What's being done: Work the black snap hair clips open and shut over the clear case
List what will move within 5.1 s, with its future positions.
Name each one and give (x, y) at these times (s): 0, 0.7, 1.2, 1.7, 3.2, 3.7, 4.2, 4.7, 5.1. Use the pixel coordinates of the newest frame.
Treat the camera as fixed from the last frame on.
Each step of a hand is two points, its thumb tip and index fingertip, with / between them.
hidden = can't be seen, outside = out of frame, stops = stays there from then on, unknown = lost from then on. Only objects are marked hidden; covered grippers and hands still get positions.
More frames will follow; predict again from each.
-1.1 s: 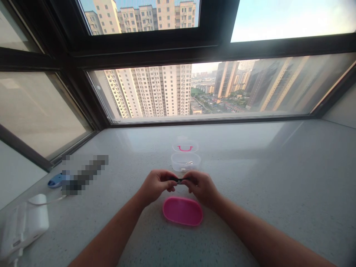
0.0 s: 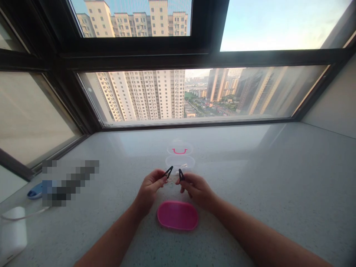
left hand: (168, 177)/(168, 177) (172, 178)/(168, 176) (170, 175)/(168, 175) (171, 178)/(170, 178) (174, 184)/(175, 181) stops
right hand: (181, 182)/(179, 184) (178, 188)/(180, 185) (179, 186)/(180, 181) (180, 182)/(180, 180) (180, 190)/(176, 185) (180, 189)/(177, 185) stops

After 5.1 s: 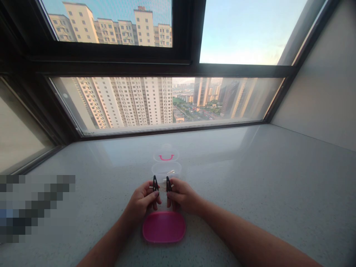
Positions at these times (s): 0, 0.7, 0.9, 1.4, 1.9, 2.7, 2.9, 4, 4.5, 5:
right hand: (167, 196)/(165, 190) (167, 194)/(165, 188) (168, 193)/(166, 187) (168, 192)/(166, 187) (168, 192)/(166, 189) (168, 191)/(167, 191) (168, 191)/(167, 191) (165, 192)/(170, 199) (165, 192)/(170, 199) (164, 195)/(169, 202)

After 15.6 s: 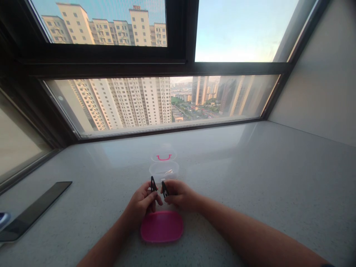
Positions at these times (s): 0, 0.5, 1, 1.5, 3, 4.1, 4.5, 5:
black snap hair clip: (153, 185) (154, 185) (153, 185) (153, 185) (153, 184) (140, 176) (136, 175) (140, 176)
black snap hair clip: (165, 189) (164, 191) (164, 190) (164, 190) (166, 188) (174, 175) (176, 173) (174, 177)
left hand: (159, 192)/(159, 190) (159, 192)/(159, 191) (159, 193)/(159, 191) (158, 192)/(158, 191) (158, 191)/(158, 189) (146, 182)/(146, 183) (143, 181)/(144, 182) (147, 182)/(146, 183)
right hand: (165, 203)/(162, 194) (165, 205)/(163, 196) (167, 204)/(163, 196) (164, 203)/(163, 195) (167, 201)/(164, 192) (171, 184)/(173, 182) (173, 181)/(175, 180) (172, 187)/(174, 185)

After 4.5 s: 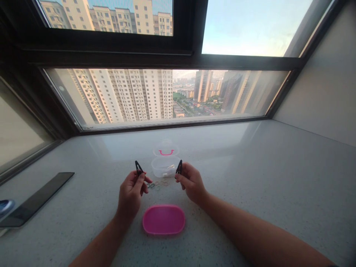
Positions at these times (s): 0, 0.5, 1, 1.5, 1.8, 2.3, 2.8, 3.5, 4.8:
black snap hair clip: (139, 168) (143, 169) (152, 175) (157, 178) (155, 177) stops
black snap hair clip: (179, 168) (177, 171) (171, 176) (171, 180) (170, 176) (171, 173) (168, 173) (165, 178) (170, 178)
left hand: (146, 174)/(146, 175) (149, 175)/(149, 176) (157, 182)/(157, 176) (159, 183)/(160, 178) (156, 181)/(159, 179) (159, 182)/(158, 180) (155, 178)/(155, 177) (155, 180)/(157, 181) (157, 181)/(157, 181)
right hand: (176, 175)/(178, 174) (174, 181)/(176, 179) (169, 187)/(170, 182) (172, 191)/(168, 186) (170, 183)/(168, 184) (173, 176)/(170, 180) (170, 179)/(167, 181) (169, 182)/(169, 187) (171, 185)/(170, 185)

